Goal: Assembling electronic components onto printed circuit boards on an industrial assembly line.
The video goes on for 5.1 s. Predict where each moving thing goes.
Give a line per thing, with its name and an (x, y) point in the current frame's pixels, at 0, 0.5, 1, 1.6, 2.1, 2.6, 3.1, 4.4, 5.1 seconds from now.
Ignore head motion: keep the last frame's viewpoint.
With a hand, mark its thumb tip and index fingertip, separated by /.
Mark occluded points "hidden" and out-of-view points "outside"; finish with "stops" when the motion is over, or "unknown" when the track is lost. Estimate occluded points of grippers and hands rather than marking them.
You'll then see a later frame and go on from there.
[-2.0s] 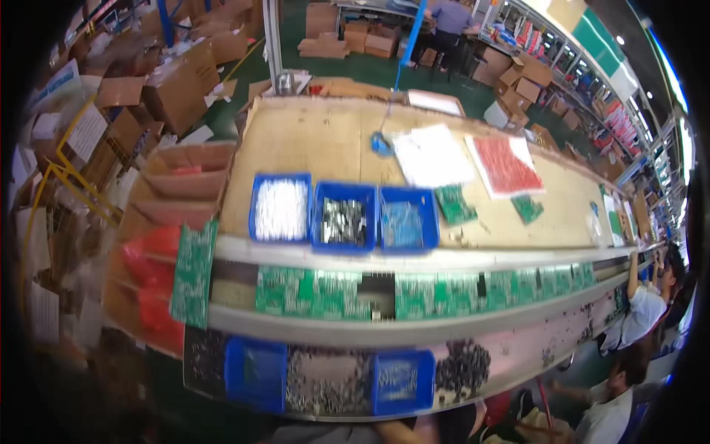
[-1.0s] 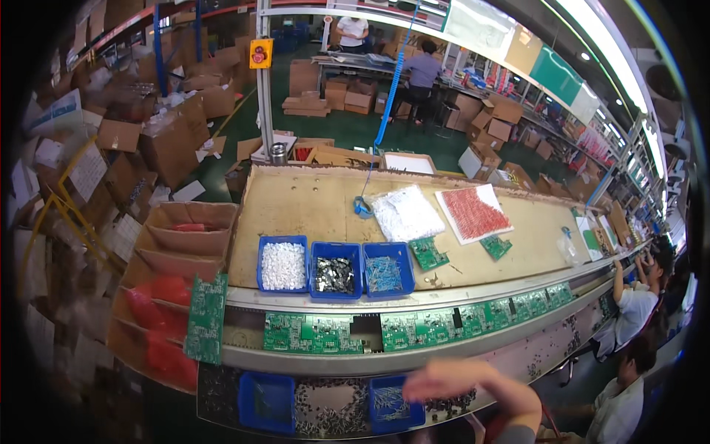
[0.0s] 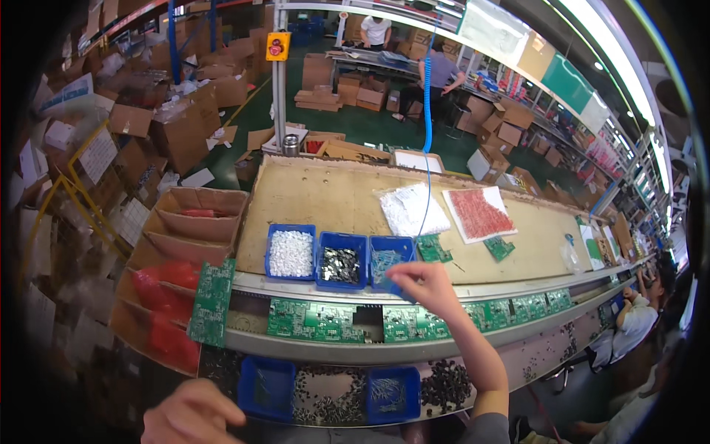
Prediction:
left hand: outside (311, 428)/(324, 423) (366, 364)/(364, 352) (374, 387)/(375, 368) (388, 370)/(389, 352) (403, 292)/(407, 283) (419, 299)/(415, 308) (382, 367)/(394, 346) (220, 379)/(218, 366)
right hand: (395, 277)/(390, 271) (403, 347)/(395, 338) (386, 355)/(385, 350) (370, 361)/(351, 342) (386, 323)/(370, 281) (428, 201)/(388, 197) (320, 240)/(288, 226) (354, 234)/(351, 223) (451, 372)/(454, 371)

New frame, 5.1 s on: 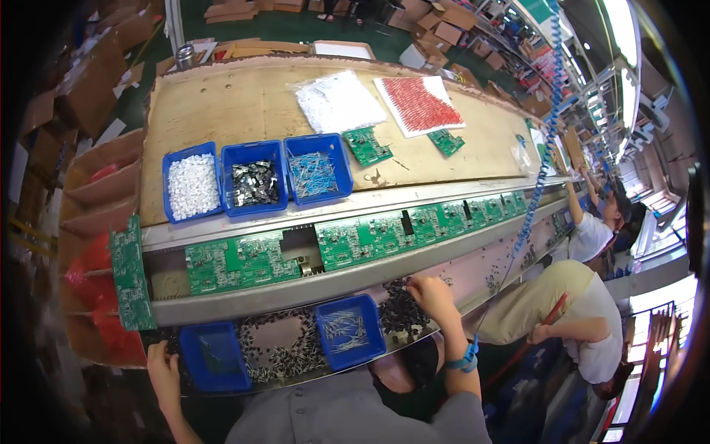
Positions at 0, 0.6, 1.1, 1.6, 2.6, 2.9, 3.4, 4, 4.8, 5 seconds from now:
left hand: (173, 358)/(165, 344) (176, 355)/(168, 338) (177, 352)/(172, 347) (172, 353)/(167, 351) (169, 355)/(166, 347) (179, 341)/(177, 335) (220, 289)/(219, 282) (228, 283)/(229, 277) (234, 286)/(235, 280) (234, 286)/(235, 279)
right hand: (407, 288)/(410, 287) (397, 296)/(399, 293) (397, 300)/(400, 298) (343, 278)/(342, 271) (295, 269)/(291, 266) (293, 268)/(287, 266) (296, 274)/(288, 270) stops

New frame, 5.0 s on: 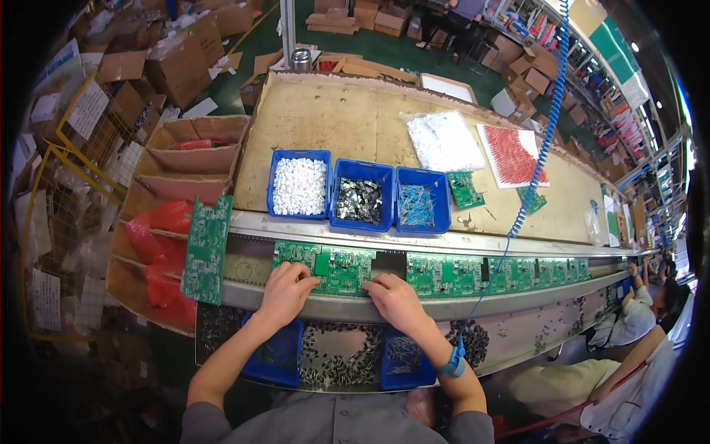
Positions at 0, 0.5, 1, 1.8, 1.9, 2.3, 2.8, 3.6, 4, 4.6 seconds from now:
green printed circuit board: (324, 269) (325, 269) (345, 270) (442, 273) (458, 274) (471, 275) stops
green printed circuit board: (206, 250) (207, 236) (207, 241) (299, 264) (316, 273) (344, 271) stops
left hand: (311, 288)/(315, 282) (223, 259)/(204, 234) (219, 265)/(189, 240) (276, 303)/(281, 259) (296, 306)/(310, 266) (330, 295)/(351, 263) (352, 295)/(356, 267) (352, 283)/(359, 265) (296, 205)/(296, 200) (305, 190)/(306, 184)
right hand: (374, 296)/(367, 288) (265, 315)/(269, 282) (277, 311)/(289, 281) (389, 305)/(395, 289) (413, 298)/(417, 287) (423, 300)/(427, 289) (379, 306)/(383, 285) (317, 198)/(317, 195) (311, 196)/(319, 194) (355, 234)/(352, 227)

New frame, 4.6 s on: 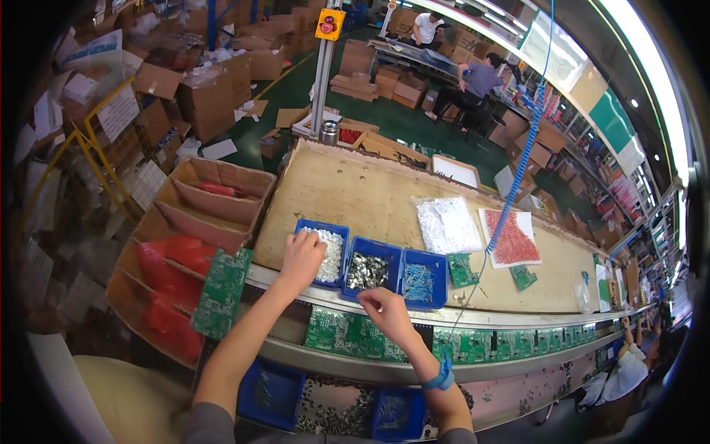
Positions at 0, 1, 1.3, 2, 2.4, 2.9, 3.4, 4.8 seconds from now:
left hand: (321, 256)/(322, 251) (320, 236)/(318, 233) (321, 236)/(318, 234) (315, 303)/(319, 302) (306, 306)/(310, 302) (302, 307)/(304, 304) (311, 311)/(311, 310) (370, 274)/(370, 273)
right hand: (362, 302)/(360, 296) (364, 324)/(362, 322) (363, 324)/(361, 322) (364, 326)/(361, 322) (372, 300)/(371, 298) (368, 273)/(366, 273) (362, 272)/(363, 271) (391, 325)/(391, 316)

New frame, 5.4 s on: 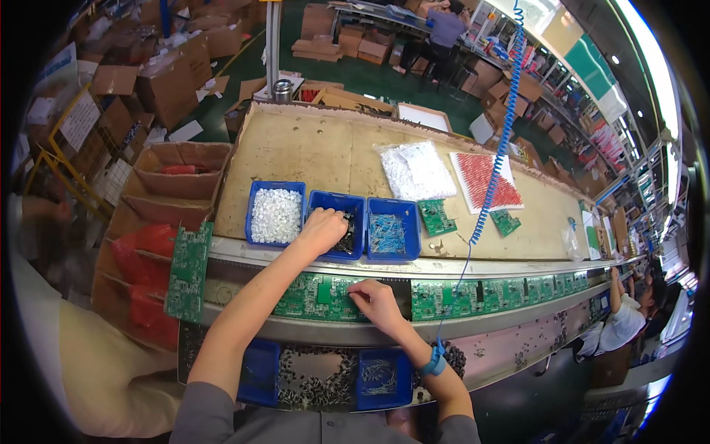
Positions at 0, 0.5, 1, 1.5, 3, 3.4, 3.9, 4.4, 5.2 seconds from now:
left hand: (336, 229)/(336, 230) (334, 220)/(335, 218) (300, 240)/(302, 236) (300, 300)/(301, 295) (279, 285)/(280, 281) (279, 284)/(280, 281) (280, 287)/(283, 284) (318, 342)/(315, 311) (312, 324)/(315, 307)
right hand: (352, 294)/(350, 289) (340, 290)/(337, 286) (341, 289)/(339, 285) (340, 290)/(338, 286) (335, 290)/(339, 291) (335, 291)/(337, 290) (335, 291)/(334, 288) (392, 239)/(388, 236) (381, 242)/(380, 240)

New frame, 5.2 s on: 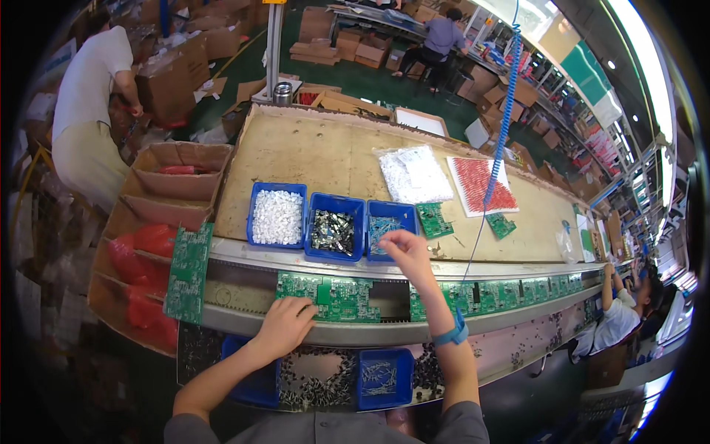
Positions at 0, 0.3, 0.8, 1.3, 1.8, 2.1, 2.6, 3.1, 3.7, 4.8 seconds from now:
left hand: (312, 325)/(315, 308) (327, 300)/(330, 292) (300, 285)/(297, 284) (286, 279)/(285, 271) (278, 279)/(280, 269) (277, 276)/(280, 270) (275, 273)/(276, 267) (277, 274)/(276, 267) (281, 273)/(279, 267) (285, 275)/(283, 270)
right hand: (381, 244)/(380, 242) (334, 302)/(330, 299) (352, 294)/(349, 286) (351, 290)/(349, 281) (342, 281)/(341, 276) (342, 282)/(340, 277) (343, 281)/(340, 276) (343, 285)/(341, 280) (340, 285)/(338, 282) (351, 294)/(345, 286)

